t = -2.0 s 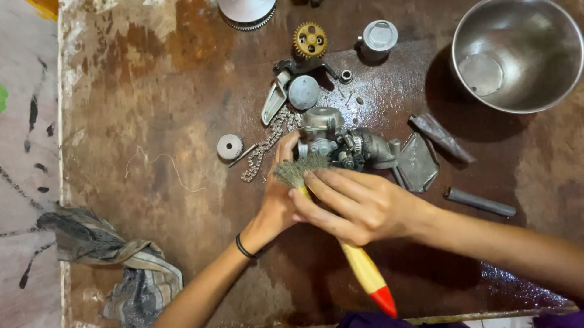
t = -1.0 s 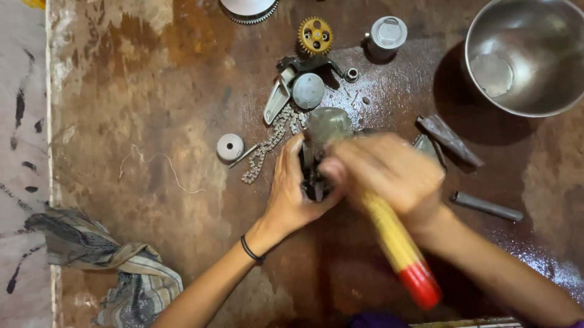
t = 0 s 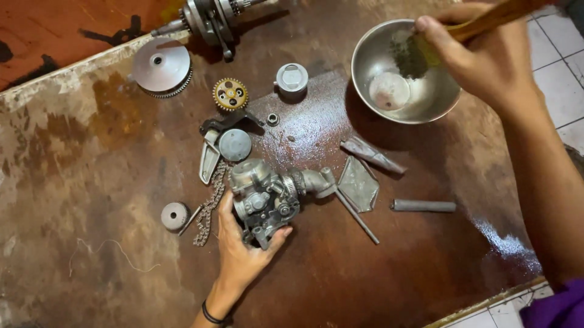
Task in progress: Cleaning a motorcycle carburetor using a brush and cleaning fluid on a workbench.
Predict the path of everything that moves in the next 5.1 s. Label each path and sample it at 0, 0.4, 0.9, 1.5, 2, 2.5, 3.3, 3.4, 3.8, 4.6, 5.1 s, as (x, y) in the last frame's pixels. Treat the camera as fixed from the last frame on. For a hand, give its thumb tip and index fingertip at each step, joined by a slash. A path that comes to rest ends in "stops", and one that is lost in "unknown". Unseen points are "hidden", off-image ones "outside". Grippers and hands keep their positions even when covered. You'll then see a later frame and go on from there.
yellow paintbrush with red tip: (470, 29) (349, 131) (355, 138) (354, 211) (360, 216) (356, 225) (388, 209) (375, 197) (356, 190) (363, 179) (352, 196)
metal carburetor: (266, 200) (269, 201) (268, 205) (274, 199) (269, 195) (273, 198) (275, 195) (277, 198) (280, 197) (287, 203) (289, 204)
left hand: (288, 230)/(231, 189) (290, 232)/(233, 190) (292, 236)/(234, 195) (273, 217)/(220, 159) (275, 195)/(257, 158) (279, 204)/(267, 166) (290, 218)/(266, 172) (292, 219)/(268, 175) (290, 220)/(269, 176) (292, 222)/(274, 180) (295, 222)/(276, 181)
right hand: (419, 31)/(422, 26) (313, 144)/(320, 144) (306, 151)/(312, 156) (310, 189)/(313, 191) (315, 192)/(315, 195) (321, 208)/(323, 210) (338, 177)/(333, 179) (326, 169)/(325, 169) (319, 185)/(331, 189) (322, 184)/(337, 188) (325, 196)/(345, 201)

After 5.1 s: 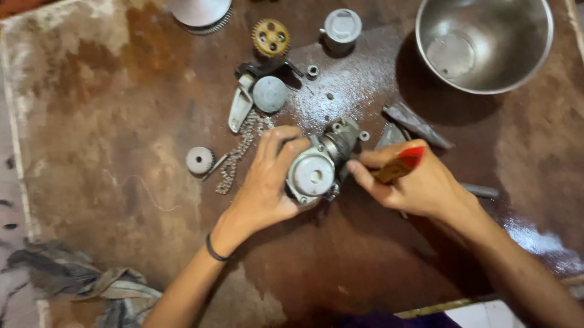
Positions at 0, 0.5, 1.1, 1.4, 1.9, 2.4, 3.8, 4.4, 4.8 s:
yellow paintbrush with red tip: (385, 173) (583, 18) (528, 13) (409, 123) (390, 128) (394, 124) (385, 91) (314, 111) (339, 120)
metal carburetor: (318, 170) (316, 167) (301, 166) (294, 163) (290, 167) (293, 161) (305, 159) stops
left hand: (320, 190)/(309, 143) (307, 198)/(309, 147) (315, 200)/(279, 144) (317, 184)/(276, 141) (311, 186)/(273, 142) (321, 192)/(263, 137) (312, 192)/(282, 115) (312, 190)/(280, 119) (309, 195)/(308, 144)
right hand: (356, 168)/(376, 177) (526, 15)/(523, 20) (476, 24)/(481, 18) (348, 128)/(347, 126) (325, 113)/(316, 127) (331, 117)/(325, 121) (326, 117)/(356, 137) (268, 125)/(263, 108) (263, 124)/(263, 112)

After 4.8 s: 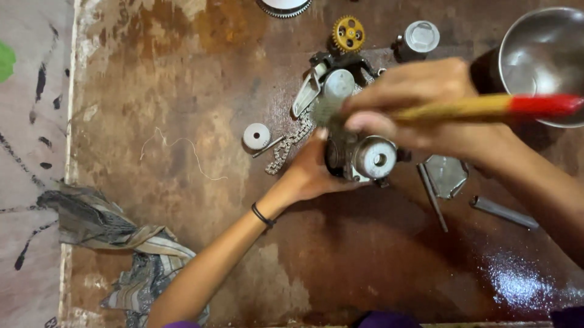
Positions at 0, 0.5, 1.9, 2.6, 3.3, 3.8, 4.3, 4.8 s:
yellow paintbrush with red tip: (438, 111) (426, 117) (563, 110) (469, 80) (434, 78) (441, 78) (435, 63) (447, 75)
metal carburetor: (363, 153) (360, 153) (377, 149) (373, 149) (365, 151) (366, 149) (364, 151) (358, 153)
left hand: (362, 187)/(362, 138) (361, 184)/(343, 113) (363, 212)/(349, 97) (375, 196)/(356, 102) (374, 191)/(344, 113) (374, 186)/(343, 110) (374, 187)/(342, 111) (370, 183)/(330, 118)
right hand: (354, 105)/(353, 94) (363, 96)/(366, 86) (521, 85)/(507, 83) (413, 92)/(412, 100) (389, 83)/(390, 77) (387, 93)/(389, 84) (387, 78)/(392, 71) (356, 96)/(359, 87)

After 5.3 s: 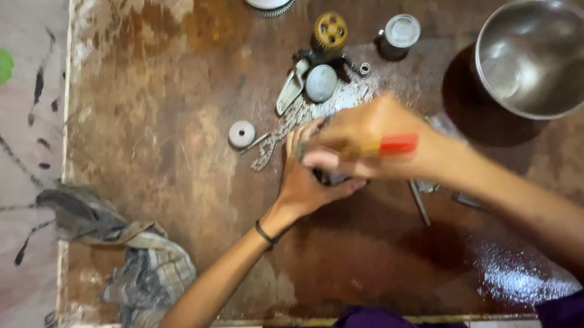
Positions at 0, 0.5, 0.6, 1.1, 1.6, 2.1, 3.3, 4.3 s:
yellow paintbrush with red tip: (356, 148) (349, 162) (352, 143) (376, 93) (427, 78) (442, 93) (422, 96) (442, 143)
metal carburetor: (336, 164) (332, 165) (342, 161) (349, 154) (361, 160) (367, 150) (360, 155) (342, 174)
left hand: (361, 184)/(330, 125) (355, 188)/(330, 128) (356, 182)/(326, 148) (348, 188)/(330, 116) (334, 180)/(357, 116) (351, 179)/(333, 133) (347, 175)/(324, 147) (307, 174)/(297, 149)
right hand: (313, 150)/(318, 136) (315, 151)/(311, 140) (320, 137)/(315, 125) (324, 121)/(319, 108) (394, 76)/(373, 106) (396, 97)/(381, 102) (378, 91)/(369, 98) (405, 124)/(387, 134)

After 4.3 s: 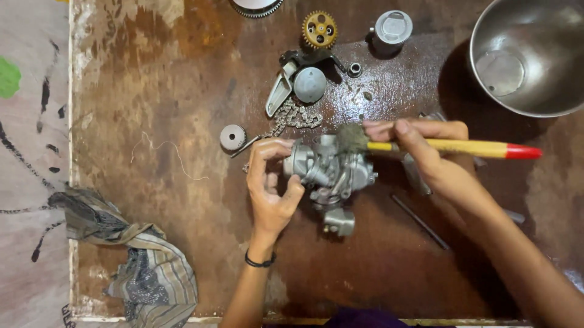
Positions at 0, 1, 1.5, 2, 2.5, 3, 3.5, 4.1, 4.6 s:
yellow paintbrush with red tip: (433, 146) outside outside (457, 169) (454, 181) (458, 148) (533, 155) outside (448, 172)
metal carburetor: (330, 178) (346, 174) (340, 175) (339, 175) (338, 174) (341, 179) (335, 174) (338, 171) (330, 172)
left hand: (296, 177)/(286, 152) (372, 179)/(323, 168) (362, 181)/(319, 170) (358, 186)/(315, 161) (356, 182)/(314, 160) (361, 190)/(320, 161) (349, 183)/(310, 157) (349, 183)/(317, 161) (353, 184)/(312, 169)
right hand: (395, 126)/(377, 136) outside outside (420, 145)/(393, 161) (405, 159)/(383, 158) (406, 134)/(393, 137) (480, 128)/(465, 127) (560, 11)/(540, 30) (401, 153)/(387, 165)

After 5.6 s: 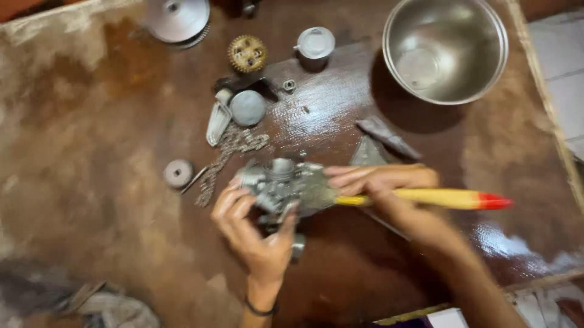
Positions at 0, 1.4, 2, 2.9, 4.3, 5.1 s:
yellow paintbrush with red tip: (406, 196) (353, 178) (378, 185) (393, 200) (482, 101) (424, 139)
metal carburetor: (278, 193) (266, 200) (279, 200) (298, 221) (306, 218) (295, 206)
left hand: (298, 204)/(254, 196) (275, 203)/(235, 195) (285, 200)/(253, 178) (334, 243)/(270, 195) (338, 239)/(289, 195) (314, 221)/(271, 173)
right hand: (374, 179)/(356, 191) (315, 169)/(303, 175) (347, 166)/(332, 170) (352, 189)/(340, 192) (476, 73)/(446, 88) (400, 118)/(383, 135)

